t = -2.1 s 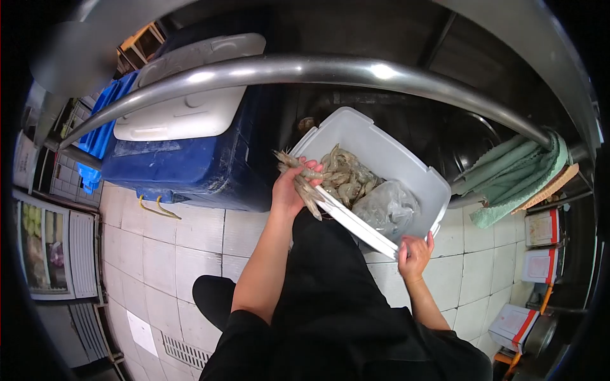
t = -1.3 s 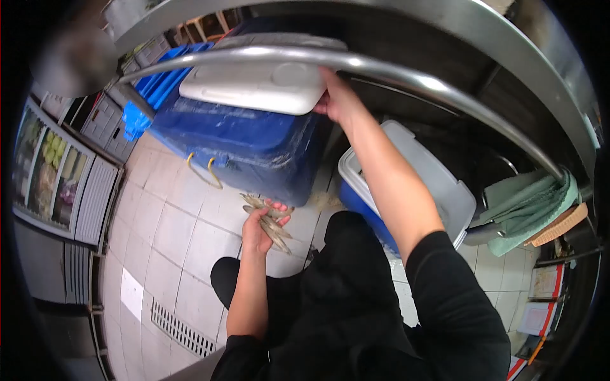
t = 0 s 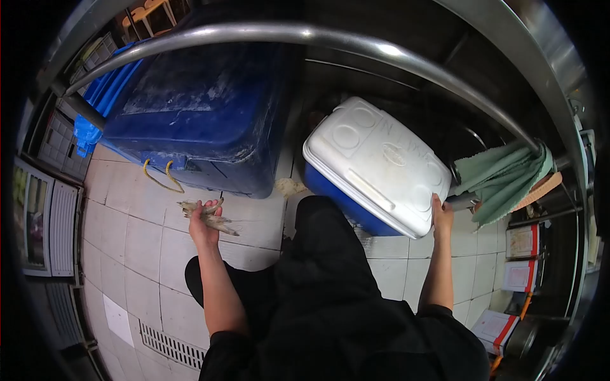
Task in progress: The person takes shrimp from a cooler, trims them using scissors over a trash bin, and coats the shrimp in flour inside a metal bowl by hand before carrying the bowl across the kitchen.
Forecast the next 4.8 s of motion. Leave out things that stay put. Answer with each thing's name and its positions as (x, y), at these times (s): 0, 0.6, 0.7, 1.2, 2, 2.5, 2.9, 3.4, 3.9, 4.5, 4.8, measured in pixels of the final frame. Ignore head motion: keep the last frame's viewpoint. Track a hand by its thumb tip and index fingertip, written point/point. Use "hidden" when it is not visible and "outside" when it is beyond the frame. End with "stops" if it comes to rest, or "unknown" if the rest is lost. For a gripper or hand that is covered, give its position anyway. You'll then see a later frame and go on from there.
small blue cooler with white interior: (360, 193) (360, 193) (352, 195) (348, 191) hidden hidden hidden hidden hidden hidden hidden
bunch of raw shrimp: (210, 217) (208, 217) (207, 215) (153, 249) hidden hidden hidden hidden (46, 87) (83, 30) (95, 19)
left hand: (199, 205)/(201, 200) (198, 204)/(201, 200) (197, 205)/(200, 199) (139, 240)/(143, 227) unknown
right hand: (437, 196)/(438, 197) (375, 173)/(383, 155) (376, 173)/(382, 155) (368, 176)/(373, 159) unknown

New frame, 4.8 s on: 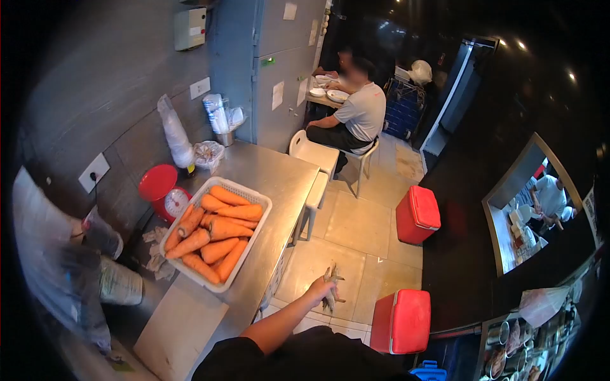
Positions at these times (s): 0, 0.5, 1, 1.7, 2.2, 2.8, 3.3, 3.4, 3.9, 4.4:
bunch of raw shrimp: (331, 289) (330, 270) (327, 260) (334, 265) (335, 255) (344, 258) (335, 262) stops
left hand: (336, 284)/(337, 283) (333, 263)/(333, 262) (329, 256)/(330, 254) (337, 257)/(337, 261) (321, 241)/(334, 250) (339, 255)/(340, 252) (336, 262)/(336, 253) (335, 261)/(336, 253) (326, 247)/(335, 254) (326, 247)/(337, 253)
right hand: (379, 356)/(380, 359) (372, 299)/(372, 299) (329, 275)/(334, 269) (333, 280)/(336, 278) (350, 269)/(346, 270) (346, 269)/(346, 270) (346, 272)/(345, 274) (348, 272)/(348, 274) stops

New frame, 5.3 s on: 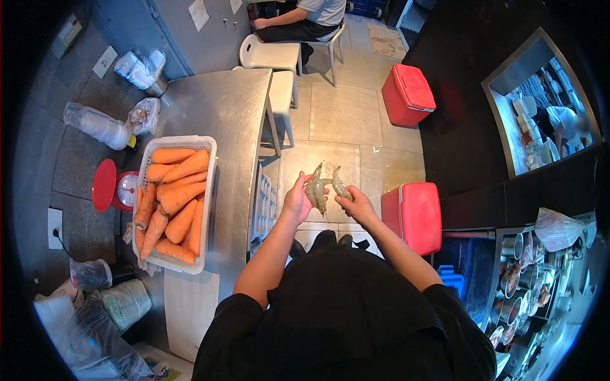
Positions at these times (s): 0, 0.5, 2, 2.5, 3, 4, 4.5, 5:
bunch of raw shrimp: (317, 190) (319, 191) (319, 189) (329, 187) (342, 189) (335, 183) (339, 187) (341, 186)
left hand: (300, 173)/(317, 175) (303, 174)/(319, 177) (316, 185)/(318, 173) (326, 188)/(326, 174) (343, 186)/(344, 180) (338, 178)/(339, 168) (338, 177)/(344, 173) (339, 176)/(347, 173)
right hand: (336, 198)/(339, 196) (336, 200)/(340, 197) (336, 196)/(334, 198) (326, 199)/(324, 199) (338, 202)/(334, 196) (364, 194)/(357, 188) stops

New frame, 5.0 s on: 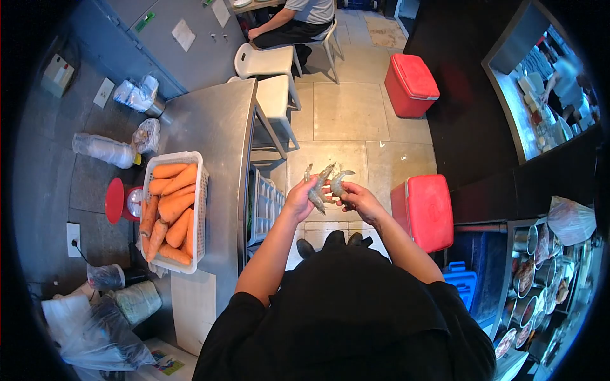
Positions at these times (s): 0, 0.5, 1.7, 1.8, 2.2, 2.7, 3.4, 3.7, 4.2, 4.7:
bunch of raw shrimp: (318, 188) (326, 189) (339, 182) (343, 181) (369, 178) (363, 169) (461, 262) (448, 335) outside outside
left hand: (315, 178)/(324, 174) (325, 185)/(326, 175) (341, 185)/(338, 168) (347, 183)/(343, 166) (377, 178)/(374, 166) (366, 161)/(366, 155) (465, 266)/(475, 258) (455, 340)/(460, 335) outside outside
right hand: (342, 196)/(335, 186) (339, 196)/(339, 191) (340, 204)/(338, 209) (345, 205)/(344, 209) (380, 192)/(374, 196) (402, 218)/(401, 211) (362, 354)/(361, 352) (336, 371)/(335, 369) outside outside

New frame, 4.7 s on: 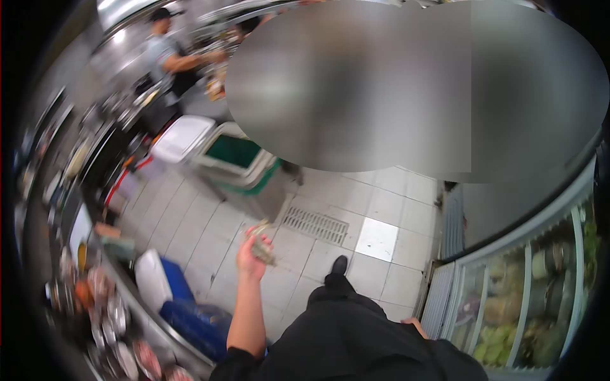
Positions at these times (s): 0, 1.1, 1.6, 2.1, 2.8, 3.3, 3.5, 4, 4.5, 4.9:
bunch of raw shrimp: (261, 245) (357, 101) (364, 116) (347, 123) (281, 97) (272, 83) stops
red and black scissors: hidden (512, 66) (474, 57) (430, 52) (295, 71) (289, 72) (291, 69) (276, 77) (269, 89) (262, 101)
single raw shrimp: hidden hidden hidden hidden hidden hidden (252, 81) (249, 91) (246, 106) (241, 117)
left hand: (253, 237)/(254, 228) (357, 91)/(358, 92) (362, 105)/(361, 106) (343, 110)/(339, 112) (278, 88)/(274, 90) (267, 76)/(263, 78) (255, 79)/(254, 86) (250, 90)/(248, 93) (246, 104)/(245, 107) (241, 115)/(239, 117)
right hand: (401, 320)/(399, 320) (482, 101)/(485, 101) (540, 80)/(543, 87) (442, 57)/(441, 58) (306, 78)/(304, 77) (297, 80)/(291, 75) (300, 75)/(295, 74) (283, 78)/(278, 85) (274, 91)/(274, 97) (268, 104)/(268, 111)

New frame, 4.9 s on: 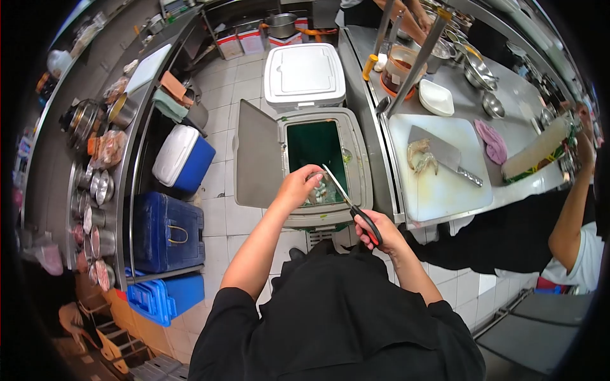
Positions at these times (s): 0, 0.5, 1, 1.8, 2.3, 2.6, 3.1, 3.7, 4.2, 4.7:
red and black scissors: (353, 208) (350, 194) (343, 184) (452, 206) (450, 207) (390, 191) (372, 137) (340, 150) (333, 153) (342, 153)
single raw shrimp: (317, 177) (304, 149) (304, 155) (421, 141) (411, 143) (354, 173) (298, 191) (296, 189) (316, 186) (309, 179)
single raw shrimp: hidden hidden hidden hidden hidden (356, 197) (300, 216) (334, 189) (328, 179) (344, 176)
left hand: (319, 176)/(319, 171) (288, 139)/(287, 136) (289, 146)/(288, 142) (418, 145)/(409, 139) (410, 153)/(406, 145) (362, 178)/(359, 178) (309, 195)/(307, 194) (306, 195)/(307, 194) (329, 193)/(328, 187) (322, 188)/(321, 181)
right hand: (356, 218)/(352, 216) (358, 201)/(345, 208) (347, 189)/(341, 196) (444, 217)/(439, 211) (439, 221)/(436, 212) (380, 192)/(385, 176) (381, 157)/(382, 136) (346, 169)/(344, 152) (336, 171)/(334, 152) (345, 171)/(343, 150)

